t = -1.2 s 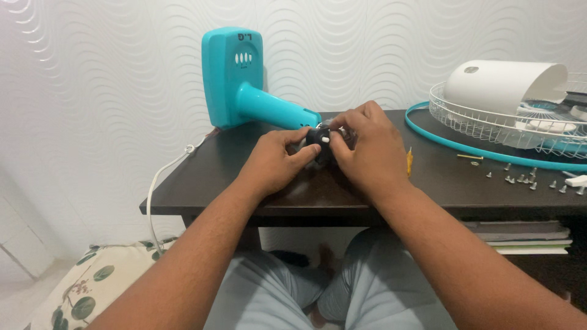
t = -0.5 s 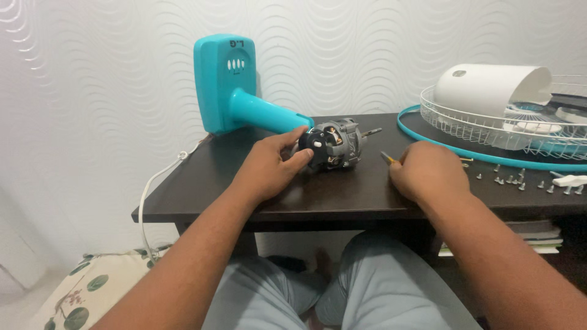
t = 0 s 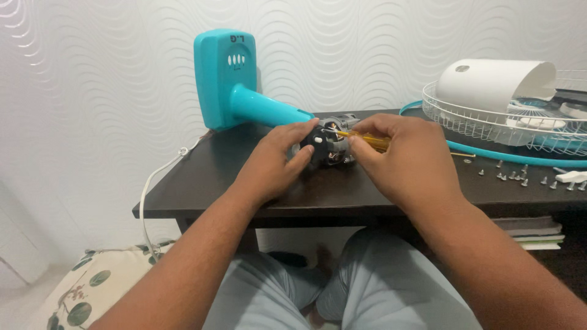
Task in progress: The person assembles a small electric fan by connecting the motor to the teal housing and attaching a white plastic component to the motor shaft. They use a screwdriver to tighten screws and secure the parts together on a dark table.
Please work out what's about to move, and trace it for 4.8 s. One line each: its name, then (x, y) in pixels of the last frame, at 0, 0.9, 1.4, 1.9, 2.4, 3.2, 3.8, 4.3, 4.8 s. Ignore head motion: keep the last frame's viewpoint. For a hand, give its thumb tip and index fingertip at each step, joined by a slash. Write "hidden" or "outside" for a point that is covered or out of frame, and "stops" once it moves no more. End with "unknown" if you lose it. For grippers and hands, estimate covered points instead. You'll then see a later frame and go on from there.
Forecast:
yellow screwdriver: (360, 138) (355, 134) (347, 134) (356, 132) (360, 124) (349, 132) stops
left hand: (311, 151)/(315, 121) (312, 153)/(317, 123) (311, 153)/(316, 123) (315, 154)/(315, 118) (322, 155)/(314, 118) stops
right hand: (353, 139)/(353, 128) (344, 129)/(351, 129) (344, 129)/(357, 135) (347, 141)/(352, 126) (345, 125)/(358, 126) (353, 140)/(357, 131) (346, 140)/(352, 132) (346, 139)/(354, 138) (344, 127)/(342, 137)

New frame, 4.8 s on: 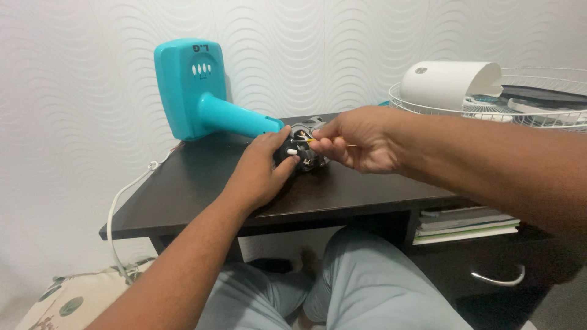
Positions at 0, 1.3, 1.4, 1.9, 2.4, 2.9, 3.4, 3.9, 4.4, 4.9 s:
yellow screwdriver: (320, 141) (315, 143) (313, 142) (316, 142) (310, 140) (310, 141) (322, 142) (319, 145) (309, 140) (304, 145)
right hand: (316, 133)/(315, 143) (314, 138)/(311, 151) (315, 136)/(313, 141) (315, 134)/(312, 145) (324, 149)/(320, 144) (320, 140)/(319, 137) (311, 137)/(311, 141) (313, 137)/(312, 145) (313, 148)/(317, 142) (308, 138)/(312, 147)

